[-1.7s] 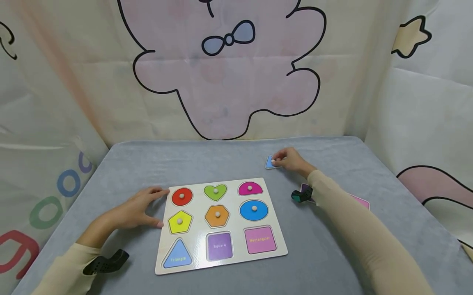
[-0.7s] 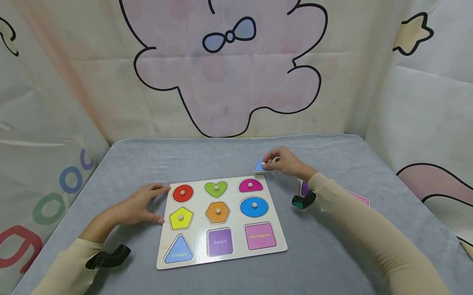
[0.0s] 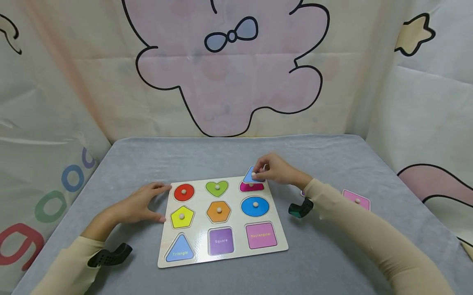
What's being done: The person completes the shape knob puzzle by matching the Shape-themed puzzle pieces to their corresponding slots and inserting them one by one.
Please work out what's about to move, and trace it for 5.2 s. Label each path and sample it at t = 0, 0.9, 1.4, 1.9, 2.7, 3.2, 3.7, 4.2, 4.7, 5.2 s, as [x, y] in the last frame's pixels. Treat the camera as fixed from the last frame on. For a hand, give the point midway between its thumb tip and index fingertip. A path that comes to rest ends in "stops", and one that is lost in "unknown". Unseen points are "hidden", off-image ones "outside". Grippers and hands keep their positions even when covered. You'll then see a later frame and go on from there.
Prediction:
light blue triangle puzzle piece: [252, 176] [237, 188] [227, 195] [216, 202] [207, 212] [199, 222] [189, 230] [183, 242] [180, 248] [178, 249]
right hand: [256, 178] [241, 190] [232, 197] [219, 204] [209, 216] [200, 225] [190, 233] [183, 245] [180, 252] [180, 251]

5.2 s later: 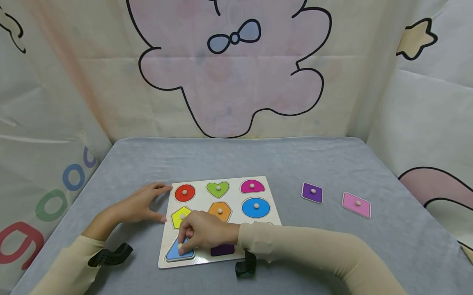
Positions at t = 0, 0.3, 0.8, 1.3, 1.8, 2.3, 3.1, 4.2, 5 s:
right hand: [181, 252] [180, 252] [181, 252] [181, 251] [189, 237] [209, 222] [249, 197] [312, 192] [316, 193]

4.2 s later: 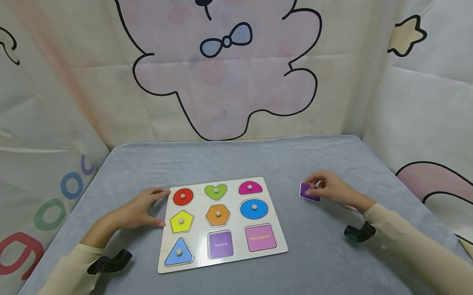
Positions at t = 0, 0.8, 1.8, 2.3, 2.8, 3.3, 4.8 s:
purple square puzzle piece: [310, 192] [310, 191] [308, 190] [301, 190] [296, 190] [288, 193] [279, 193]
right hand: [309, 191] [313, 191] [312, 191] [305, 191] [300, 191] [292, 194] [282, 194]

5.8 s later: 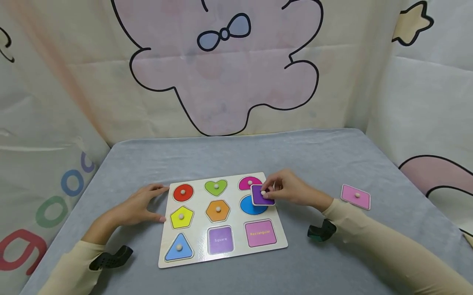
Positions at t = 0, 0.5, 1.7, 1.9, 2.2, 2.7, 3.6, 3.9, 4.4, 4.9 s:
purple square puzzle piece: [262, 195] [256, 202] [242, 213] [239, 215] [234, 219] [225, 229] [219, 239] stops
right hand: [266, 196] [259, 204] [244, 214] [241, 218] [236, 222] [226, 231] [220, 242] [220, 242] [224, 236] [233, 226]

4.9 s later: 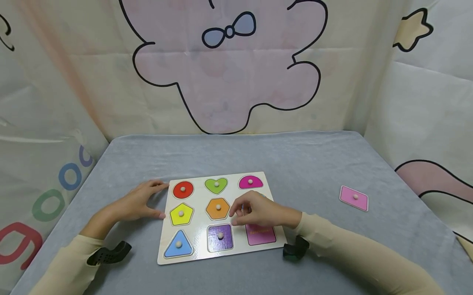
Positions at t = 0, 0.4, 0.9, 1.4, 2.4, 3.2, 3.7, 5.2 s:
pink rectangle puzzle piece: [354, 198] [354, 198] [354, 198] [354, 198] [354, 198] [354, 198] [354, 198] [343, 194]
right hand: [235, 224] [246, 218] [265, 209] [279, 206] [308, 198] [339, 190] [357, 195] [349, 195]

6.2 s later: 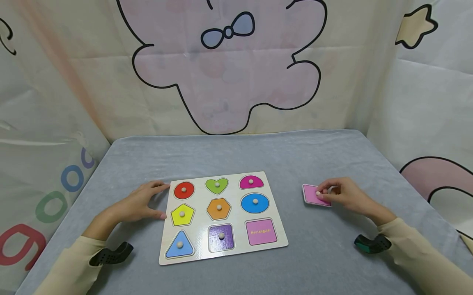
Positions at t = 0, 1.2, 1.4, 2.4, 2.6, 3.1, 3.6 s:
pink rectangle puzzle piece: [316, 195] [295, 205] [291, 207] [268, 224] [265, 226] [260, 230] [261, 231]
right hand: [322, 197] [299, 207] [295, 209] [272, 226] [269, 228] [264, 231] [264, 233]

